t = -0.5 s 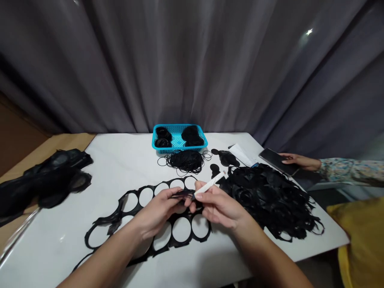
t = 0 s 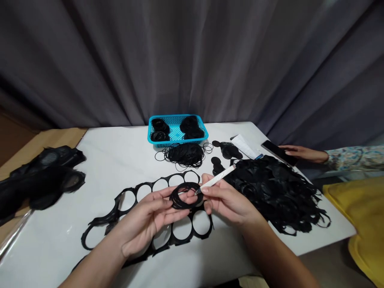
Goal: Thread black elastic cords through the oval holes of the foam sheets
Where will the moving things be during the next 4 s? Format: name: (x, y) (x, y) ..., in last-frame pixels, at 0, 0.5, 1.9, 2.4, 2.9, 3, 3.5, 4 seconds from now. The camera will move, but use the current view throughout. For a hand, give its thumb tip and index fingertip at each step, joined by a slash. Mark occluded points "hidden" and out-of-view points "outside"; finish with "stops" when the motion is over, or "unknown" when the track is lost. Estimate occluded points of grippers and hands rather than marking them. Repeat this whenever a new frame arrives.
white tweezers: (216, 179) (214, 180) (186, 159) (226, 163) (270, 167) (245, 190) (105, 189) (202, 140)
black sheet with empty holes: (149, 220) (149, 220) (135, 224) hidden hidden hidden hidden hidden
black sheet with filmed circles: (41, 181) (41, 181) (41, 181) (41, 181) (20, 197) (24, 200) (133, 203) (132, 188)
left hand: (176, 203)/(184, 190) (168, 213)/(183, 191) (138, 196)/(136, 203) (77, 190)/(74, 185) (45, 190)/(39, 181) (49, 188)/(50, 186) (64, 235)/(73, 222) (29, 249)/(56, 239)
right hand: (202, 190)/(209, 190) (200, 192)/(207, 192) (175, 176)/(181, 171) unknown

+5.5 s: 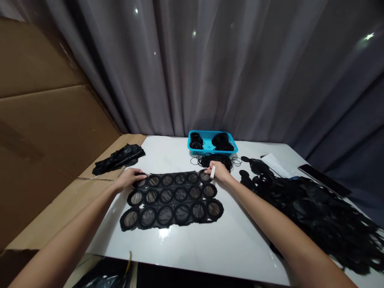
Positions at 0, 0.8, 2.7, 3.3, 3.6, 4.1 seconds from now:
white tweezers: (213, 171) (236, 173) (215, 180) (218, 173) stops
black sheet with filmed circles: (172, 199) (164, 157) (169, 202) stops
left hand: (151, 177)/(145, 180) (107, 159)/(107, 158) (144, 172)/(139, 176) (208, 209)/(208, 191) stops
right hand: (202, 172)/(213, 170) (216, 159)/(231, 163) (208, 176)/(217, 176) (205, 177)/(207, 179) (208, 181)/(210, 183) (208, 181)/(210, 183)

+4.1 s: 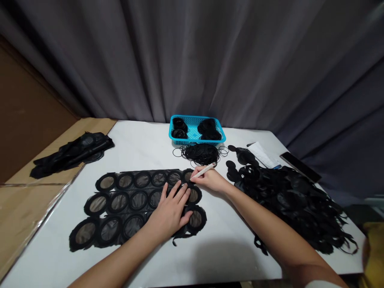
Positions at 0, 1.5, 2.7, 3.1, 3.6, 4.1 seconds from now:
white tweezers: (203, 171) (184, 172) (168, 174) (167, 175) (169, 163) (151, 175)
left hand: (191, 210)/(193, 191) (179, 210)/(174, 189) (160, 213)/(160, 194) (160, 214)/(160, 194) (161, 214)/(160, 194) (144, 212)/(142, 194)
right hand: (192, 179)/(195, 180) (174, 183)/(176, 183) (159, 184)/(159, 185) (158, 185)/(159, 185) (167, 165)/(166, 169) (141, 186)/(142, 188)

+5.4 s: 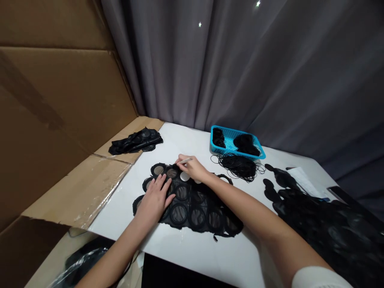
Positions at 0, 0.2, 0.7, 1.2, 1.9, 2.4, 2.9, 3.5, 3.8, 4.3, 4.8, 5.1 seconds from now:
white tweezers: (184, 161) (182, 167) (181, 167) (175, 179) (164, 166) (165, 165) (165, 165) (173, 146) (163, 172) (161, 180) (160, 181) (153, 203)
left hand: (176, 193)/(173, 180) (172, 195)/(172, 181) (172, 195)/(172, 182) (171, 195)/(171, 181) (162, 189)/(159, 177) (160, 189)/(159, 178) (160, 189)/(158, 178) (159, 189)/(158, 178) (153, 200)/(151, 189) (151, 207)/(151, 194) stops
right hand: (180, 163)/(181, 166) (173, 174)/(173, 176) (173, 175)/(173, 176) (171, 179)/(171, 180) (159, 170)/(159, 172) (158, 173)/(159, 173) (158, 173)/(160, 172) (171, 149)/(168, 153) (158, 174)/(158, 177) (151, 190)/(153, 191) (150, 190)/(153, 191) (152, 192)/(148, 196)

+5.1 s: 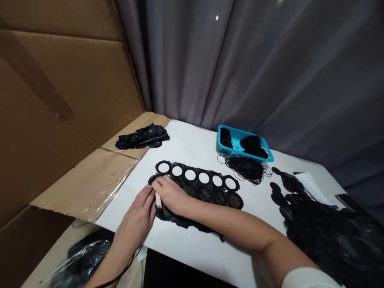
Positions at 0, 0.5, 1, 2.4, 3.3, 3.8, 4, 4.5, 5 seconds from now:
white tweezers: (158, 199) (185, 182) (185, 182) (201, 187) (218, 191) (219, 189) (219, 190) (232, 173) (237, 193)
left hand: (155, 203)/(158, 190) (167, 208)/(170, 192) (171, 211)/(173, 196) (182, 214)/(188, 200) (197, 215)/(204, 201) (195, 217)/(203, 204) (194, 216)/(203, 203) (194, 216)/(203, 204) (211, 218)/(222, 205)
right hand: (158, 188)/(154, 192) (177, 182)/(177, 185) (173, 190)/(176, 191) (190, 193)/(192, 195) (207, 194)/(206, 196) (207, 195)/(211, 200) (207, 195)/(211, 199) (224, 175)/(219, 177) (224, 198)/(225, 201)

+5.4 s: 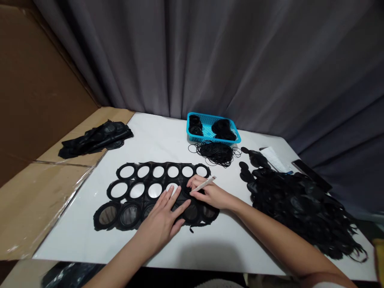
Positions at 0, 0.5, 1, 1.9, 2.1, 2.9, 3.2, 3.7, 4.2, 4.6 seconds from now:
white tweezers: (203, 184) (197, 210) (221, 184) (219, 184) (219, 184) (237, 206) (231, 212) (230, 215) (240, 186) (212, 213)
left hand: (181, 217)/(191, 201) (181, 216)/(191, 201) (196, 212)/(206, 198) (207, 254)/(222, 233) (202, 221)/(212, 205) (200, 237)/(210, 220) (203, 244)/(213, 224) (201, 242)/(213, 224) (200, 246)/(209, 225) (187, 249)/(196, 230)
right hand: (191, 193)/(196, 197) (191, 190)/(189, 193) (210, 184)/(209, 188) (208, 192)/(213, 195) (208, 192)/(212, 195) (224, 198)/(218, 197) (217, 217)/(216, 221) (216, 220)/(216, 224) (226, 185)/(220, 186) (199, 222)/(203, 227)

